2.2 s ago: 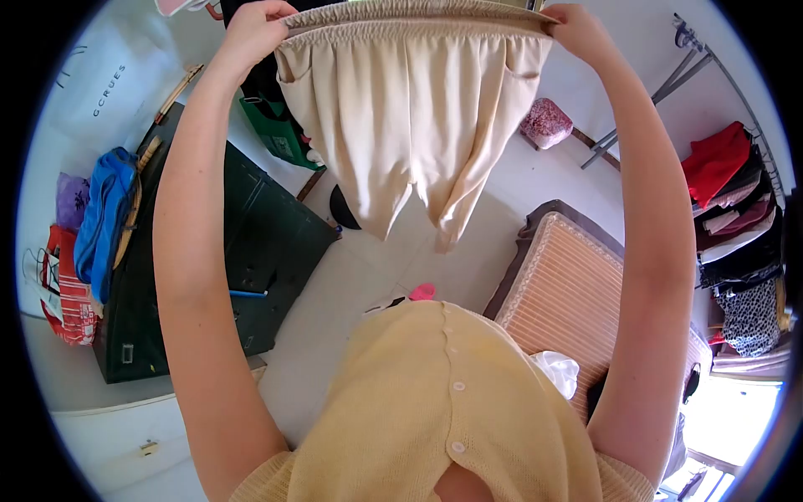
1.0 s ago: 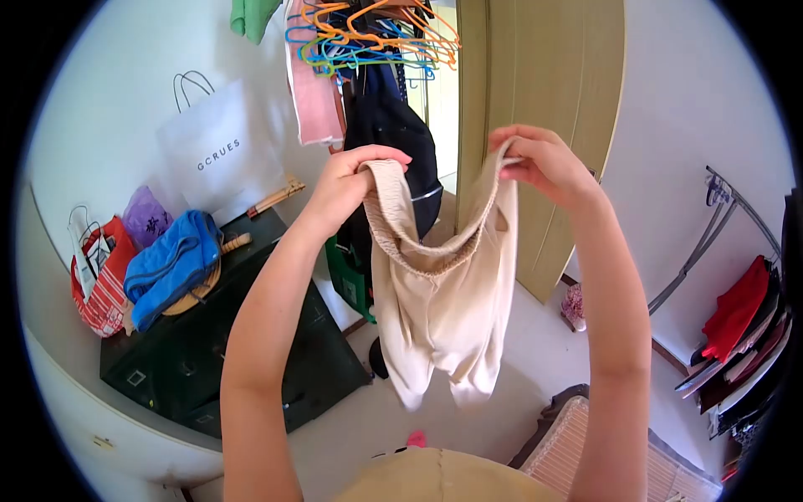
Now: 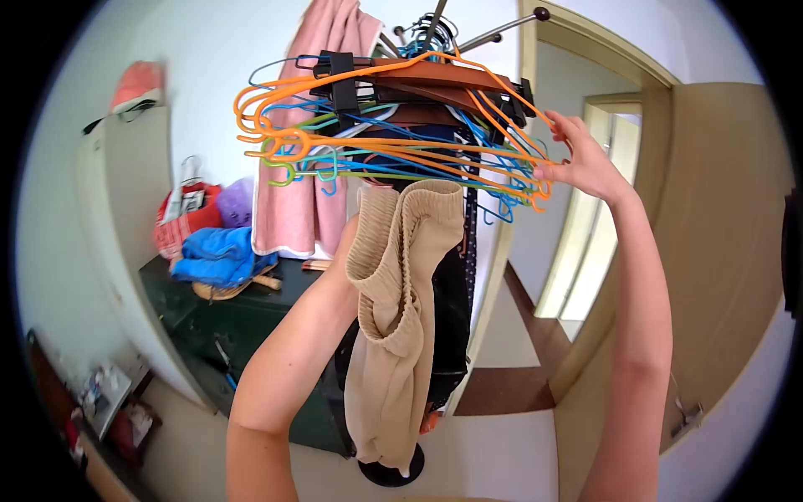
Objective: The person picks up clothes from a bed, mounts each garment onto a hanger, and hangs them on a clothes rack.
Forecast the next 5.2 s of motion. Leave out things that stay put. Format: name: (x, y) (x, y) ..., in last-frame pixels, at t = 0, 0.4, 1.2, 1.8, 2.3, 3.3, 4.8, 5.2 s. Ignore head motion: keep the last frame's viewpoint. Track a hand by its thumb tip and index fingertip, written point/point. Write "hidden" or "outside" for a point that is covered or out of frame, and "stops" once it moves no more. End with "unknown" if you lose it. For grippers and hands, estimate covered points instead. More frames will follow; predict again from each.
beige trousers: (395, 326) (420, 386) outside outside outside outside outside outside
orange plastic hanger: (401, 107) (424, 61) (454, 347) (478, 440) (444, 453) outside outside outside
left hand: (387, 189)/(421, 187) (370, 240)/(404, 230) outside/(275, 494) outside outside outside outside unknown
right hand: (535, 173)/(549, 113) (538, 142)/(555, 96) (556, 341)/(577, 288) (530, 393)/(546, 353) (494, 421)/(515, 375) (464, 469)/(492, 419) (499, 470)/(488, 470) (473, 459)/(455, 457)

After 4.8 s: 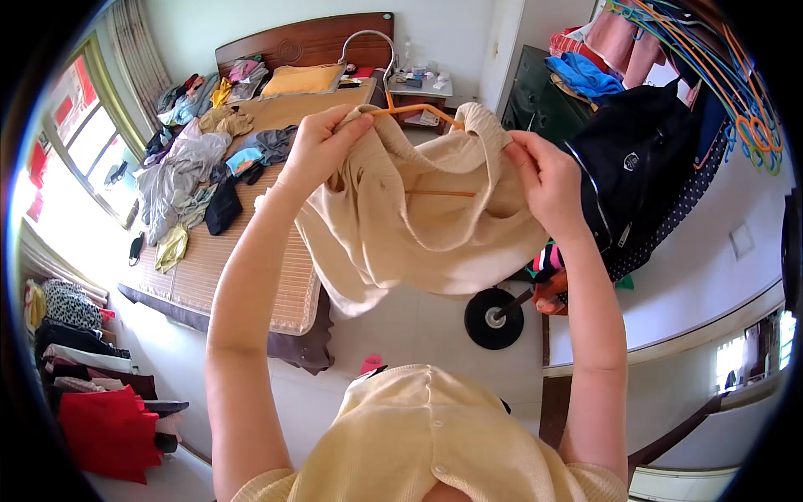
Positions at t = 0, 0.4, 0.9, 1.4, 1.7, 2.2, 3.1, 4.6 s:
beige trousers: (408, 220) (408, 216) (354, 214) (246, 217) (151, 254) (108, 309) (97, 318) (84, 372)
orange plastic hanger: (412, 144) (407, 124) (349, 84) (217, 116) (111, 142) (64, 251) (51, 262) hidden
left hand: (362, 117)/(364, 121) (269, 106)/(281, 106) (257, 127)/(241, 87) (162, 150)/(162, 134) (86, 169)/(93, 160) (37, 290)/(42, 281) (44, 314)/(47, 313) unknown
right hand: (507, 150)/(507, 142) (517, 130)/(516, 120) (464, 78)/(462, 70) (309, 54)/(308, 44) (165, 142)/(154, 146) (75, 189)/(84, 175) (65, 201)/(68, 190) (42, 284)/(43, 280)

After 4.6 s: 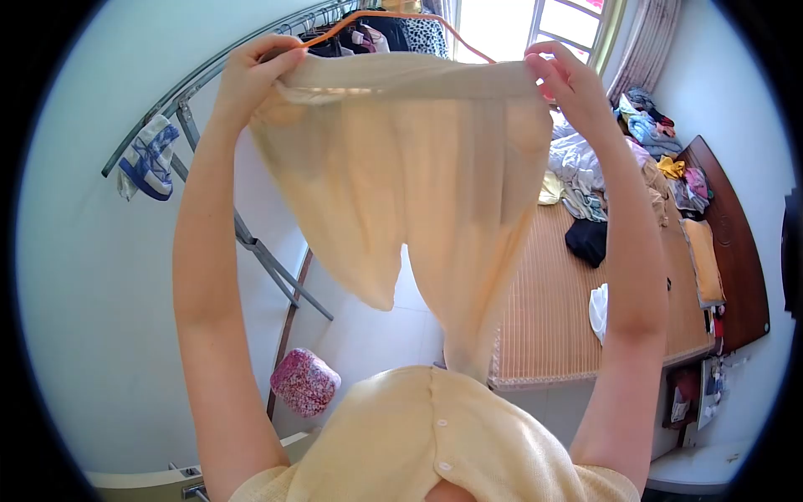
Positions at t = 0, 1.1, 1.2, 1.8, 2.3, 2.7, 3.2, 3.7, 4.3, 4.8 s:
beige trousers: (420, 182) (316, 122) (318, 117) (296, 120) (306, 152) (318, 201) (318, 217) (317, 219) (301, 206) (262, 153)
orange plastic hanger: (399, 40) (278, 56) (278, 49) (274, 70) hidden hidden hidden hidden (237, 102) (237, 102)
left hand: (298, 52)/(299, 48) (242, 124)/(258, 121) (253, 137)/(267, 138) (275, 182)/(272, 186) (294, 235)/(291, 238) (306, 304)/(302, 306) (296, 342)/(296, 344) (326, 407)/(318, 402) (292, 336)/(290, 331) (231, 185)/(237, 183)
right hand: (531, 65)/(529, 61) (333, 53)/(338, 55) (328, 47)/(334, 49) (319, 66)/(322, 64) (354, 163)/(357, 162) (384, 225)/(388, 227) (420, 287)/(421, 286) (463, 331)/(464, 329) (421, 261)/(415, 265) (312, 162)/(308, 170)

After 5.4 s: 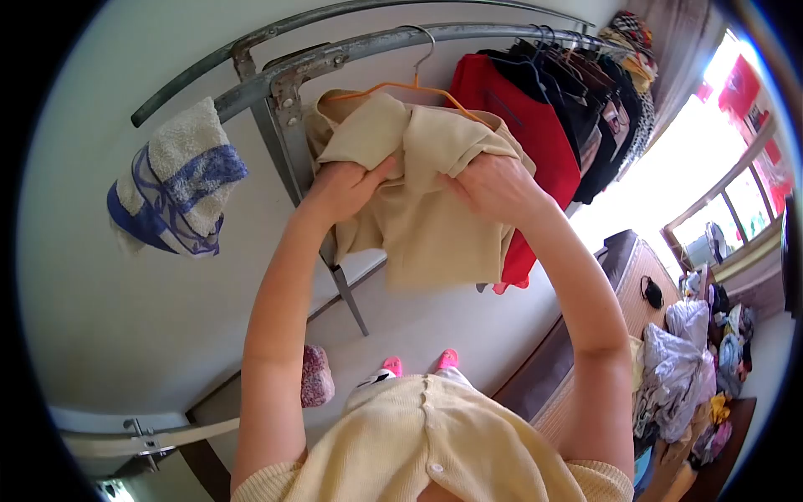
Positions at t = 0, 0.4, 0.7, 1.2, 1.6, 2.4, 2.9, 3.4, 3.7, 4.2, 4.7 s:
beige trousers: (424, 188) (416, 154) (421, 186) (419, 204) (412, 182) (429, 181) (426, 168) (428, 169) (432, 186) (470, 174) (464, 170)
orange plastic hanger: (414, 100) (414, 100) (409, 99) (420, 106) (420, 106) (420, 106) (422, 109) (430, 105) (422, 103) (466, 89) (455, 88)
left hand: (395, 163)/(393, 139) (415, 143)/(407, 120) (402, 93)/(405, 82) (428, 110)/(431, 94) (377, 107)/(368, 102) (417, 174)/(408, 137) (441, 202)/(446, 169) (463, 201)/(448, 154) (430, 198)/(411, 160) (435, 151)/(435, 129) (453, 211)/(456, 183)
right hand: (446, 177)/(437, 152) (423, 151)/(431, 157) (468, 126)/(465, 113) (456, 121)/(455, 104) (445, 125)/(444, 116) (442, 100)/(452, 101) (484, 165)/(489, 144) (508, 195)/(510, 176) (478, 181)/(482, 151) (517, 150)/(522, 129) (518, 197)/(538, 164)

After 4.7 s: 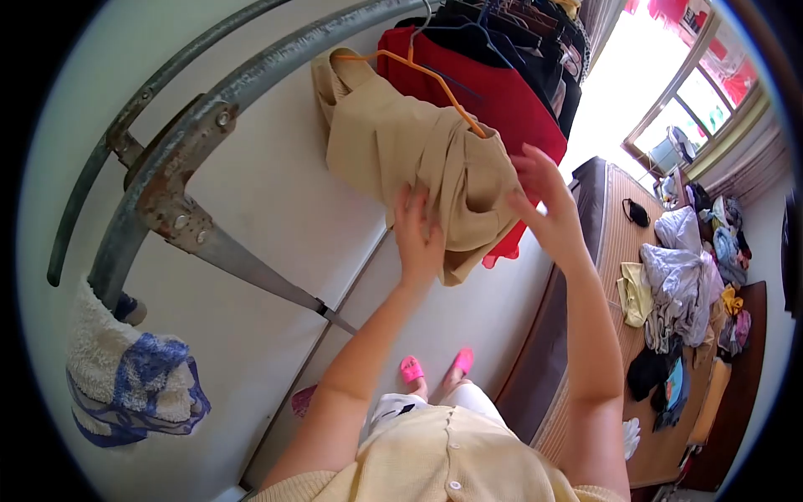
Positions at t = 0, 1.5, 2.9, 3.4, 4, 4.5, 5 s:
beige trousers: (424, 163) hidden (414, 190) stops
black long-sleeved garment: (647, 371) (647, 371) (647, 371) (647, 371) (647, 371) (653, 366) (707, 362)

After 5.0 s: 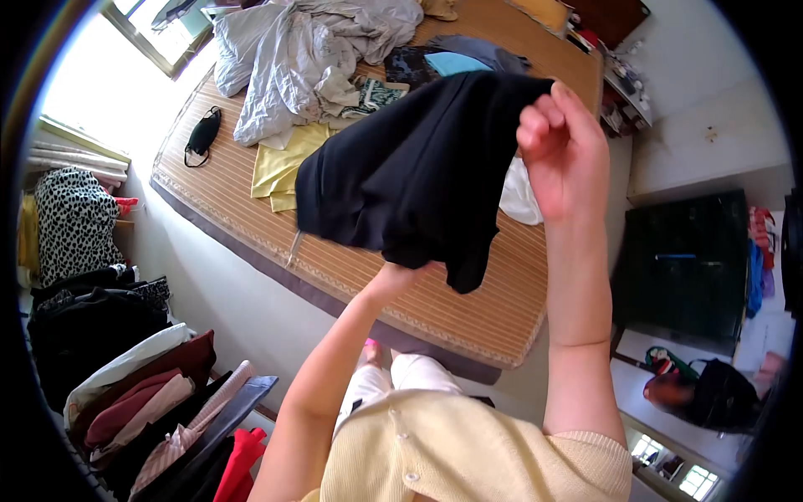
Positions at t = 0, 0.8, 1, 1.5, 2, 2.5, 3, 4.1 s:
black long-sleeved garment: (420, 169) (479, 218) (471, 200) (467, 245) (456, 248) (432, 244) (573, 311) (676, 454)
left hand: (424, 263)/(415, 234) (385, 140)/(371, 127) (345, 15)/(316, 2) (563, 54)/(573, 43) (395, 198)/(394, 195) (368, 304)/(371, 302) (420, 330)/(419, 319) (663, 431)/(663, 412)
right hand: (567, 90)/(554, 99) (666, 221)/(665, 237) (702, 261)/(692, 267) (586, 307)/(580, 321) (477, 295)/(476, 295) (434, 241)/(437, 228) (639, 299)/(635, 286) (707, 478)/(706, 469)

